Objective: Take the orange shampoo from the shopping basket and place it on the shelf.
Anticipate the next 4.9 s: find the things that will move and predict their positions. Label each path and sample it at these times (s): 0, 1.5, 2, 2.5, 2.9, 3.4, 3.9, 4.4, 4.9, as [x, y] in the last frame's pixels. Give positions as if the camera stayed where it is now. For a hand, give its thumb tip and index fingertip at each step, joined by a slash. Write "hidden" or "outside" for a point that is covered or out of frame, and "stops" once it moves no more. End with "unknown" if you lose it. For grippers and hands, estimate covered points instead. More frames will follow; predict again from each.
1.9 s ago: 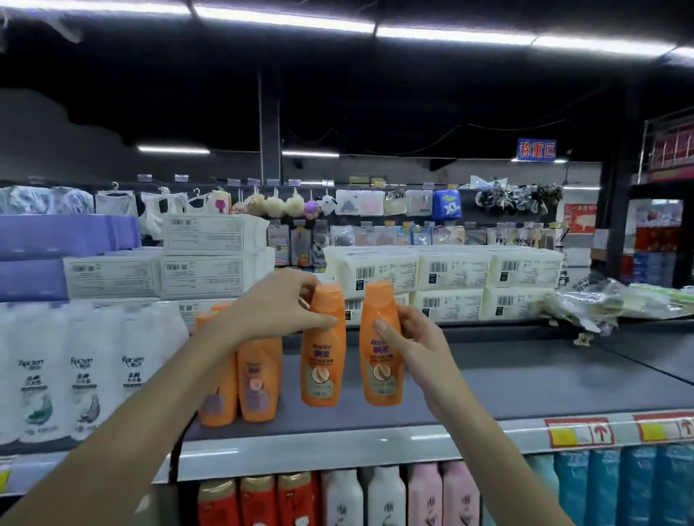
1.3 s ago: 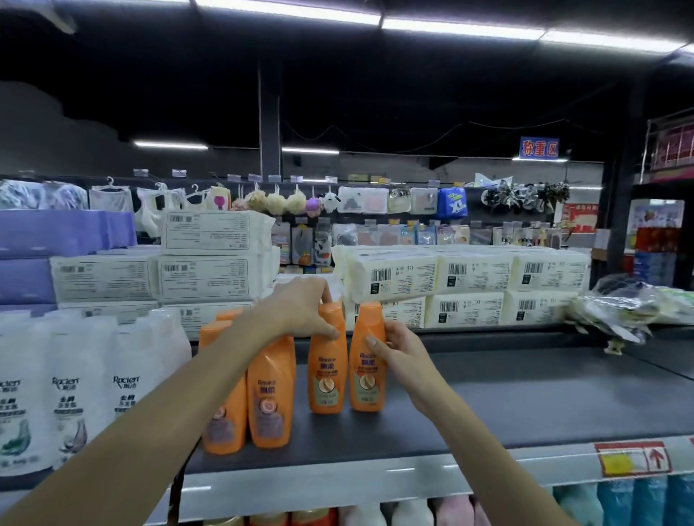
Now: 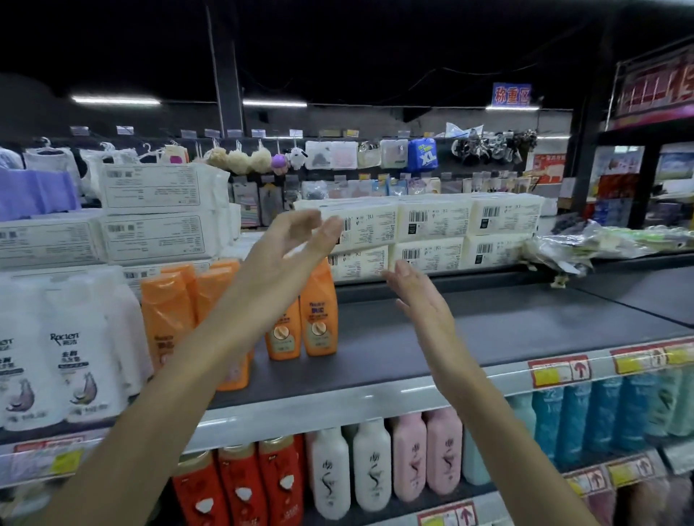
left hand: [338, 218]/[330, 209] outside outside outside outside outside outside outside outside
right hand: [397, 261]/[385, 258] outside outside outside outside outside outside outside outside

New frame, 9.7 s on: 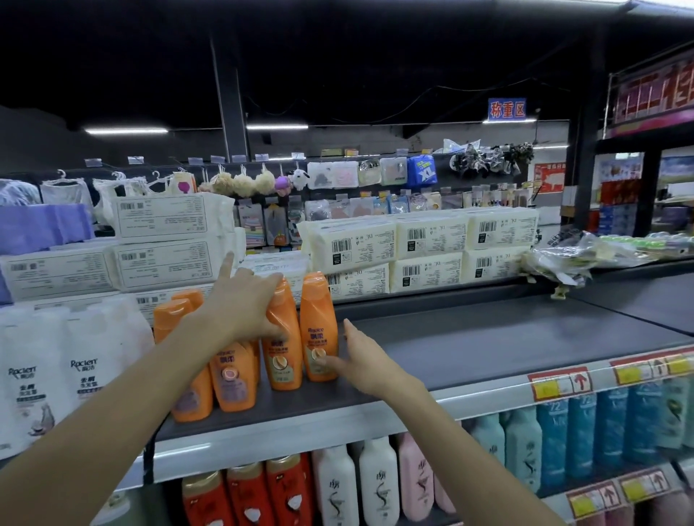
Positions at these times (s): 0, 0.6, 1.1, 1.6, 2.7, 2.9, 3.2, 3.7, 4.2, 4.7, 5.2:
left hand: [295, 335]/[282, 273] [423, 329]/[389, 265] [513, 372]/[484, 341] [670, 511]/[601, 453] outside outside outside outside outside outside outside
right hand: [313, 358]/[342, 321] [453, 336]/[436, 306] unknown

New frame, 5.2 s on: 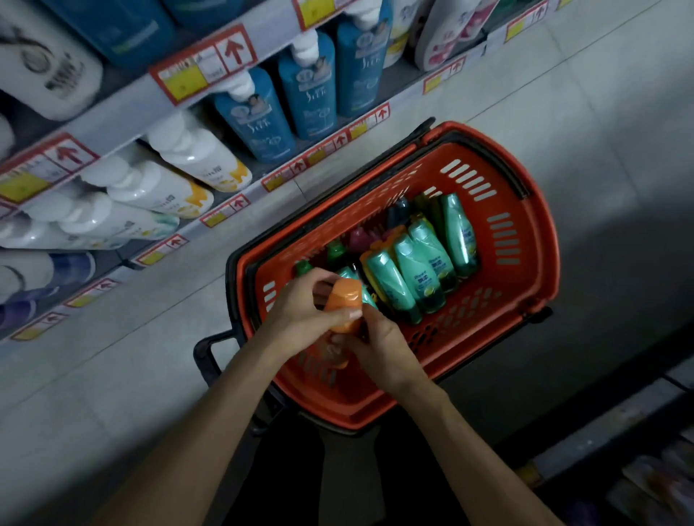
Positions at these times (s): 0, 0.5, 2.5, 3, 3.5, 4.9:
orange shampoo bottle: [340, 320] [375, 302] hidden hidden hidden hidden
left hand: [362, 312]/[348, 284] [376, 193]/[365, 189] unknown
right hand: [337, 339]/[345, 316] [655, 209]/[470, 220] unknown

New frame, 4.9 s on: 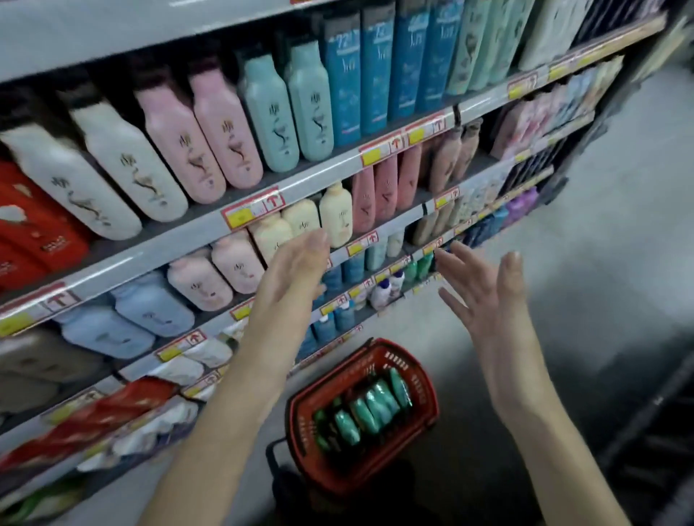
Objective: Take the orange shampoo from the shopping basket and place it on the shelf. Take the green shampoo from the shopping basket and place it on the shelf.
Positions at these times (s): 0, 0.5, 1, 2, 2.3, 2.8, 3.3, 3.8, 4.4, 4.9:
green shampoo bottle: [347, 427] [347, 427] [347, 427] [350, 429] [350, 430] [352, 430] [348, 397] [349, 350] [338, 261] [235, 125]
green shampoo bottle: [365, 416] [365, 416] [365, 416] [364, 410] [365, 417] [365, 420] [365, 388] [372, 349] [373, 262] [301, 116]
left hand: [315, 223]/[332, 228] [319, 314]/[322, 311] [332, 348]/[335, 351] [346, 416]/[338, 404] [352, 422]/[343, 410] [355, 423]/[350, 422] [345, 373]/[346, 377] [351, 323]/[352, 327] [338, 212]/[342, 220] [223, 13]/[238, 25]
right hand: [501, 254]/[444, 243] [454, 297]/[415, 297] [408, 339]/[389, 341] [355, 395]/[356, 385] [354, 411]/[352, 395] [351, 411]/[351, 396] [360, 369]/[360, 369] [368, 325]/[362, 327] [365, 223]/[354, 228] [279, 28]/[263, 45]

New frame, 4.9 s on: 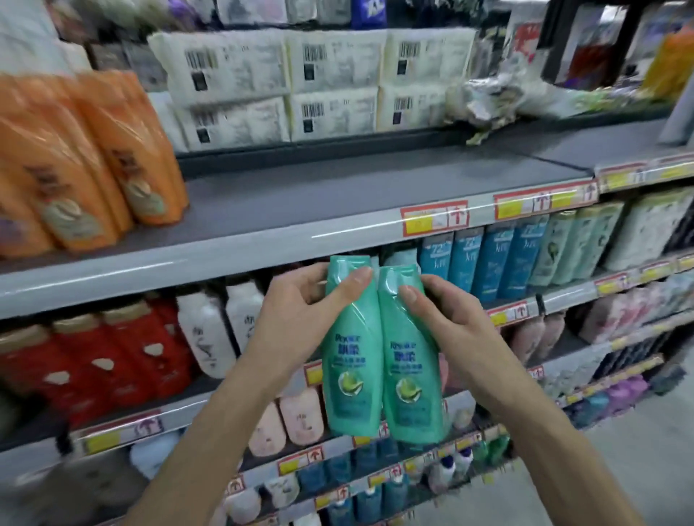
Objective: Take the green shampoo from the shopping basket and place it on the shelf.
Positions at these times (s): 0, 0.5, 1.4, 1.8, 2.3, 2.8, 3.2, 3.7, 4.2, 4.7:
green shampoo bottle: [352, 347] [251, 185] [193, 129] [198, 149] [198, 153] [197, 152] [188, 127] [188, 127] hidden hidden
green shampoo bottle: [410, 355] [337, 191] [240, 126] [240, 139] [242, 143] [234, 135] [226, 126] [226, 126] hidden hidden
left hand: [365, 276]/[370, 273] [265, 43]/[279, 64] [203, 64]/[171, 45] [208, 83]/[174, 73] [203, 87]/[164, 69] [208, 92]/[168, 60] outside [365, 213]/[367, 205] [434, 405]/[429, 394] [420, 513]/[419, 507]
right hand: [403, 288]/[386, 289] [328, 84]/[307, 91] [230, 77]/[228, 69] [227, 92]/[229, 87] [231, 124]/[239, 102] [230, 95]/[272, 89] outside/[303, 35] [498, 199]/[456, 202] [521, 414]/[488, 407] outside/[469, 521]

